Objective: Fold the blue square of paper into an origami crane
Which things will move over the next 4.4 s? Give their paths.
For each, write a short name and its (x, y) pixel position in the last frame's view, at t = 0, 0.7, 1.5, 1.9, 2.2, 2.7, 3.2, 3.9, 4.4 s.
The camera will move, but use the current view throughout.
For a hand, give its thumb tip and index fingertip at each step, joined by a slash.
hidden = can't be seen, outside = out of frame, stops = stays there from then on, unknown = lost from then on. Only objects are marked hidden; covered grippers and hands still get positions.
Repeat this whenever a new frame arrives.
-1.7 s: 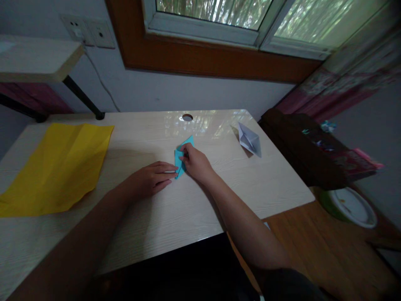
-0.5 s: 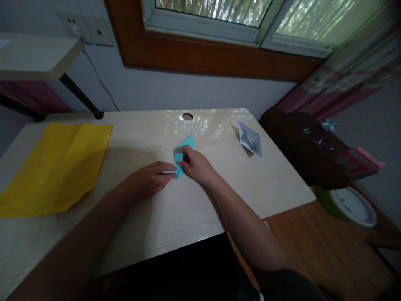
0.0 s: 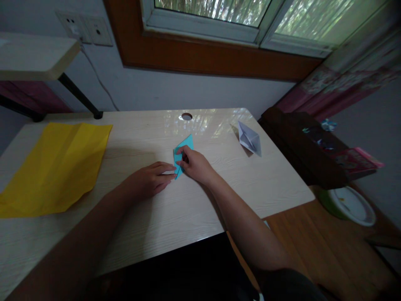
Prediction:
right hand: (180, 162)/(177, 154) (180, 162)/(177, 155) (184, 153)/(185, 148) (182, 154)/(185, 153) (182, 159)/(183, 153) (182, 159)/(186, 160) stops

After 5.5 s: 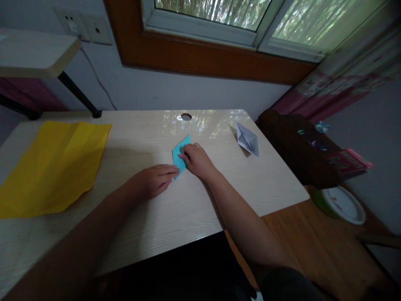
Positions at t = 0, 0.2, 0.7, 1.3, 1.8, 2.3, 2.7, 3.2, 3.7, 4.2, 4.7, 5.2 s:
left hand: (170, 181)/(182, 176) (169, 181)/(183, 177) (172, 180)/(184, 173) (173, 179)/(181, 174) (172, 177)/(178, 173) (171, 177)/(179, 171) (170, 176)/(179, 172) (169, 174)/(178, 168) (168, 174)/(178, 171) (168, 178)/(178, 174) stops

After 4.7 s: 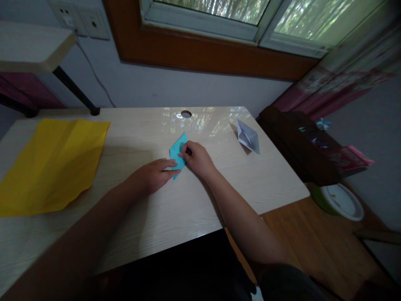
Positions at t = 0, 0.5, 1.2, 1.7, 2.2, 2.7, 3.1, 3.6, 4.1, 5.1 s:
blue folded origami paper: (177, 155) (177, 155) (177, 154) (176, 154) (172, 148) stops
right hand: (181, 154)/(183, 154) (181, 153)/(184, 153) (180, 152)/(183, 153) (179, 152)/(183, 153) (182, 153)/(186, 151) (177, 159)/(184, 154) (180, 156)/(184, 152) (184, 147)/(189, 146) (187, 142)/(190, 142) (177, 151)/(177, 150)

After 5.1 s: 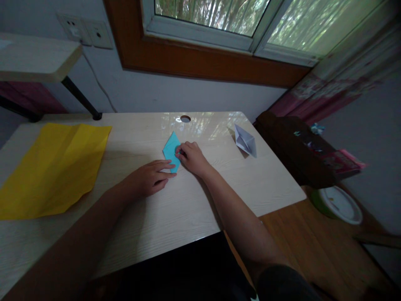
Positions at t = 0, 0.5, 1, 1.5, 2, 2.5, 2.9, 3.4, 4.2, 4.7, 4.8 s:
blue folded origami paper: (172, 154) (173, 153) (173, 154) (172, 154) (172, 156) (172, 156) (171, 157) (171, 158) (169, 166) stops
left hand: (167, 180)/(177, 177) (166, 183)/(177, 180) (163, 178)/(172, 175) (163, 178)/(172, 176) (163, 173)/(173, 167) (165, 174)/(174, 168) (164, 173)/(172, 167) (161, 167)/(165, 154) (164, 171)/(162, 171) stops
right hand: (177, 155)/(176, 154) (175, 165)/(177, 154) (175, 173)/(177, 156) (175, 182)/(176, 158) (175, 177)/(175, 165) (173, 177)/(174, 166) (173, 180)/(174, 164) (173, 181)/(174, 165) (177, 181)/(177, 174) (172, 173)/(174, 171) (173, 172)/(175, 171)

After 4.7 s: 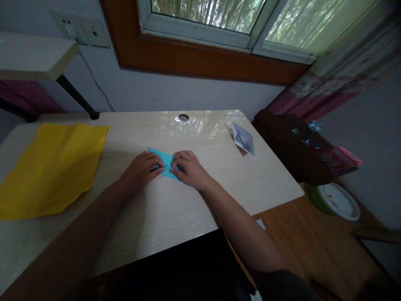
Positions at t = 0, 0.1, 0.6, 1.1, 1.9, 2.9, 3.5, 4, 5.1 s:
right hand: (170, 171)/(172, 170) (171, 170)/(173, 170) (173, 169)/(174, 169) (173, 168)/(176, 168) (173, 168)/(175, 168) (171, 171)/(173, 167) (177, 180)/(175, 169) (172, 180)/(170, 169) (174, 182)/(169, 171)

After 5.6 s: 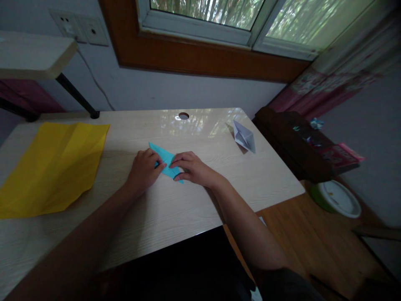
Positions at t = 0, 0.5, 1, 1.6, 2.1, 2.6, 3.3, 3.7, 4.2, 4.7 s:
blue folded origami paper: (167, 162) (167, 160) (170, 153) stops
left hand: (165, 164)/(160, 165) (162, 161)/(161, 156) (167, 170)/(174, 164) (159, 164)/(161, 150) (166, 166)/(168, 158) (167, 170)/(171, 158) (163, 166)/(167, 151) (160, 163)/(164, 149) (159, 157)/(158, 151) (164, 163)/(163, 153)
right hand: (174, 182)/(170, 170) (172, 179)/(169, 165) (172, 171)/(173, 157) (172, 172)/(173, 159) (179, 160)/(174, 155) (178, 161)/(177, 148) (176, 164)/(177, 149) (176, 169)/(174, 151) (179, 163)/(175, 163) (177, 166)/(173, 164)

